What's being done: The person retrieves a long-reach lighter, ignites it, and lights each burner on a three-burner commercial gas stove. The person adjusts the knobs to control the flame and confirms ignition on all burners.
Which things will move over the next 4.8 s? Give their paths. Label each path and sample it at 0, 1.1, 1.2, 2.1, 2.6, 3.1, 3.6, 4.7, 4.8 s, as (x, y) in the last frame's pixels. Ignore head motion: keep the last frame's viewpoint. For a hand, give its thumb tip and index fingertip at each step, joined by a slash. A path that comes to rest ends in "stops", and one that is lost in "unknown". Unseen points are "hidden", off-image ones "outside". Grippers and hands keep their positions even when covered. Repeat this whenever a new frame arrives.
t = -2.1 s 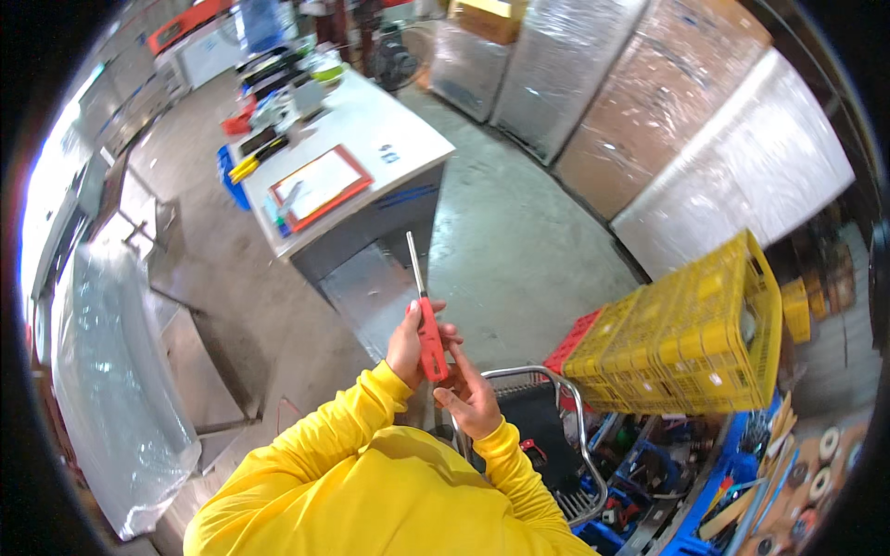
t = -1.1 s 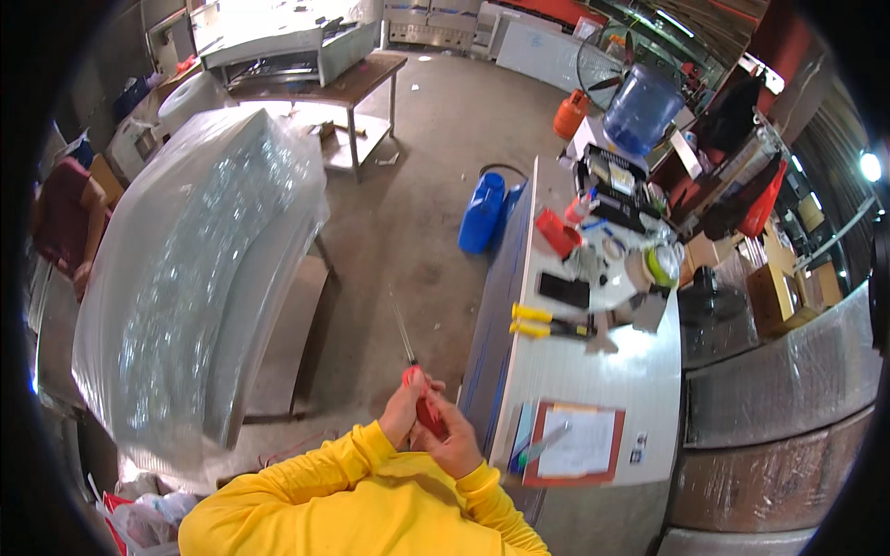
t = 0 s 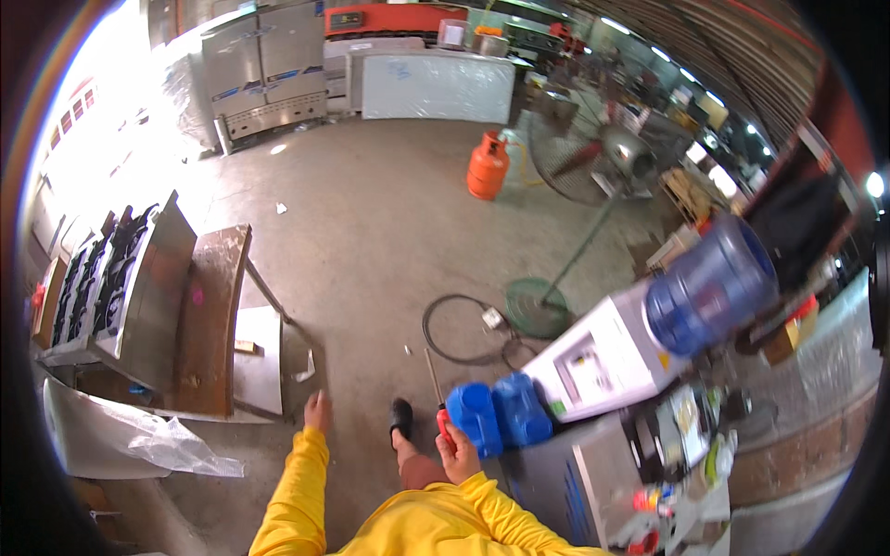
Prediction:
red long-reach lighter: (442, 414) (401, 122) (405, 122) (547, 138) (669, 161) (701, 180) (701, 160) (692, 154) (689, 160)
left hand: (327, 400)/(328, 396) (320, 141)/(322, 145) (326, 137)/(328, 140) (499, 140)/(494, 143) (546, 169)/(543, 167) (616, 182)/(614, 181) (700, 157)/(701, 160) (694, 157)/(693, 158) (691, 163)/(689, 165)
right hand: (436, 437)/(443, 421) (396, 127)/(400, 126) (400, 126)/(404, 126) (539, 135)/(545, 139) (662, 161)/(666, 162) (695, 179)/(697, 180) (705, 165)/(699, 162) (696, 159)/(696, 154) (694, 164)/(692, 159)

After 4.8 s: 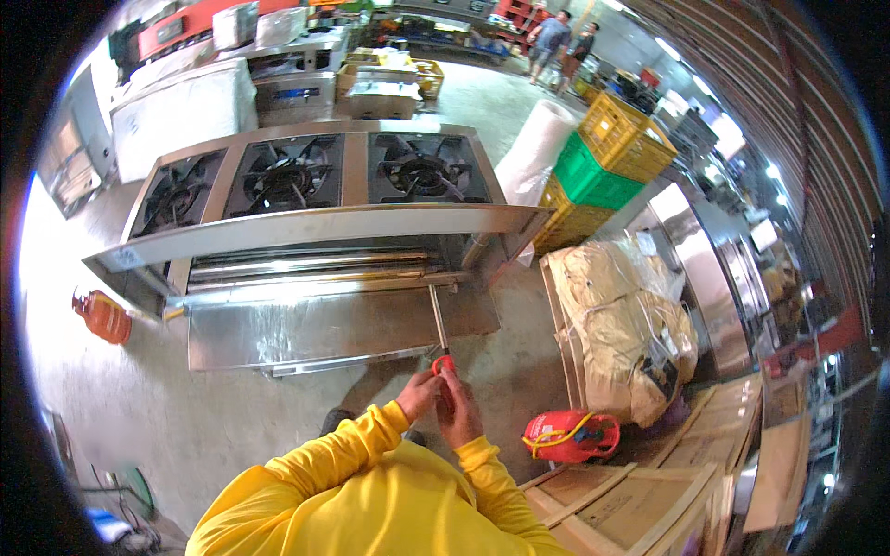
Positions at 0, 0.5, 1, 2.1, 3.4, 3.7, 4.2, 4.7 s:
red long-reach lighter: (445, 360) (426, 274) (412, 263) (401, 269) (420, 186) (417, 182) (415, 179) (403, 203)
left hand: (445, 376)/(450, 372) (304, 475)/(304, 472) (302, 483)/(311, 486) (425, 497)/(395, 510) stops
right hand: (440, 400)/(450, 370) (424, 288)/(427, 276) (411, 258)/(414, 252) (406, 286)/(409, 273) (414, 192)/(421, 186) (414, 188)/(420, 181) (413, 188)/(422, 180) (401, 214)/(408, 204)

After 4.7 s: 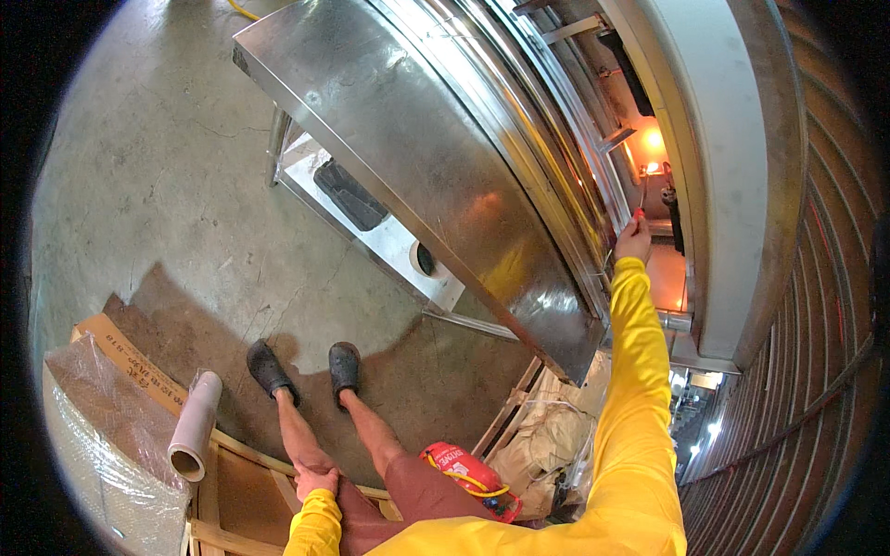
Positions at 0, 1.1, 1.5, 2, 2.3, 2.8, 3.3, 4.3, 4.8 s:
red long-reach lighter: (640, 213) (632, 203) (628, 191) (619, 164) (605, 112) (597, 109) (607, 113) (579, 91) (560, 44)
right hand: (631, 219)/(637, 216) (628, 204)/(632, 203) (625, 186)/(628, 181) (616, 164)/(618, 161) (600, 117)/(606, 113) (597, 112)/(599, 110) (606, 113)/(609, 118) (574, 104)/(580, 100) (552, 58)/(562, 56)

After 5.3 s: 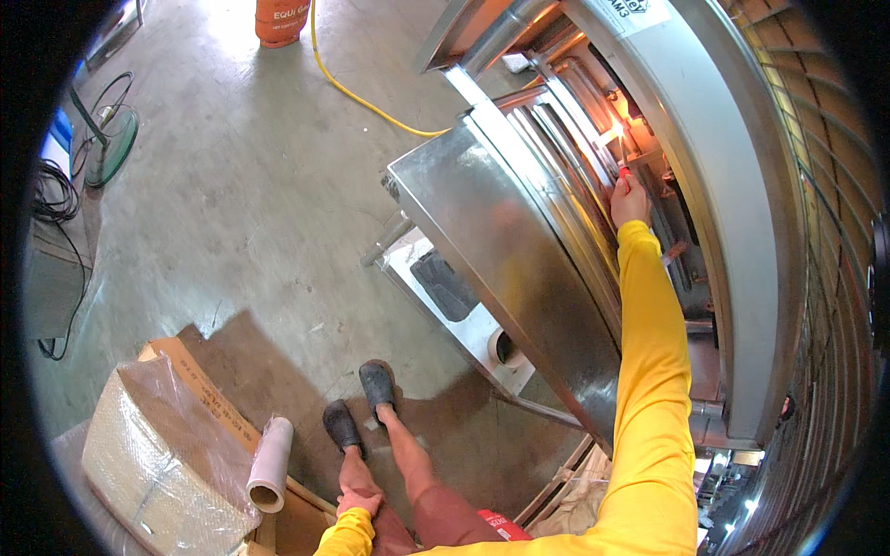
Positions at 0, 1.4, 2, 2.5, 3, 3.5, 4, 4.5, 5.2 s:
red long-reach lighter: (624, 170) (577, 99) (616, 147) (633, 168) (634, 196) (665, 219) (663, 235) (671, 240) (686, 306)
left hand: (382, 499)/(336, 484) (390, 485)/(344, 480) (381, 492)/(336, 481) (378, 495)/(331, 478) (378, 514)/(334, 492) (385, 521)/(342, 499) (394, 524)/(352, 504) stops
right hand: (620, 179)/(625, 173) (574, 103)/(575, 96) (614, 150)/(617, 148) (629, 174)/(630, 172) (634, 204)/(635, 200) (661, 226)/(662, 223) (658, 243)/(664, 237) (669, 245)/(672, 239) (684, 310)/(686, 306)

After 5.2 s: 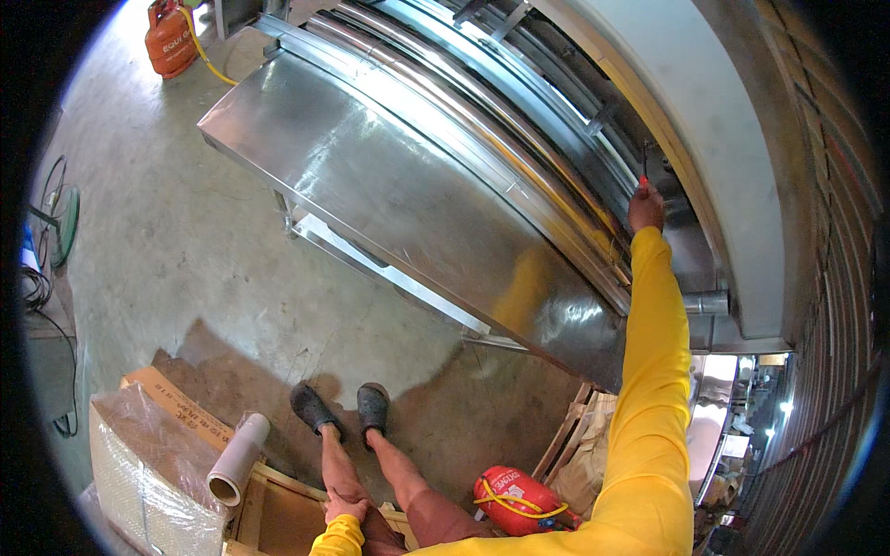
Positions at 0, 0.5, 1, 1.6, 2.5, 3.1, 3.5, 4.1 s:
red long-reach lighter: (644, 181) (644, 186) (644, 175) (647, 170) (653, 238) (364, 473) hidden hidden
left hand: (367, 505)/(323, 488) (369, 506)/(325, 489) (369, 506)/(325, 490) (369, 507)/(324, 490) (361, 507)/(320, 492) (347, 484)/(361, 436) unknown
right hand: (642, 185)/(645, 182) (641, 190)/(643, 192) (643, 180)/(646, 176) (641, 172)/(645, 171) (638, 250)/(649, 244) (397, 537)/(441, 464) unknown

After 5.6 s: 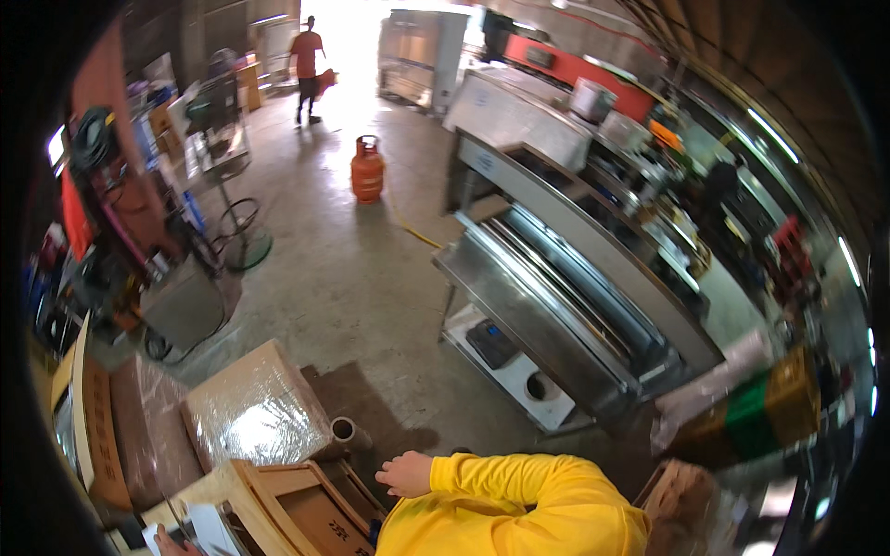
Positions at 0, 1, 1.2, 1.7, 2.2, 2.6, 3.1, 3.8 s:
red long-reach lighter: hidden hidden hidden outside outside outside (564, 448) (731, 414)
left hand: (182, 548)/(155, 524) (558, 482)/(552, 466) (580, 479)/(578, 464) (580, 426)/(571, 410) (176, 499)/(166, 501) (134, 494)/(130, 497) (536, 440)/(543, 433) (734, 404)/(732, 404)
right hand: (393, 493)/(387, 479) (580, 481)/(583, 474) (598, 483)/(601, 476) (571, 475)/(567, 467) (544, 446)/(541, 433) (510, 471)/(505, 459) (740, 540)/(730, 539) (751, 422)/(758, 409)

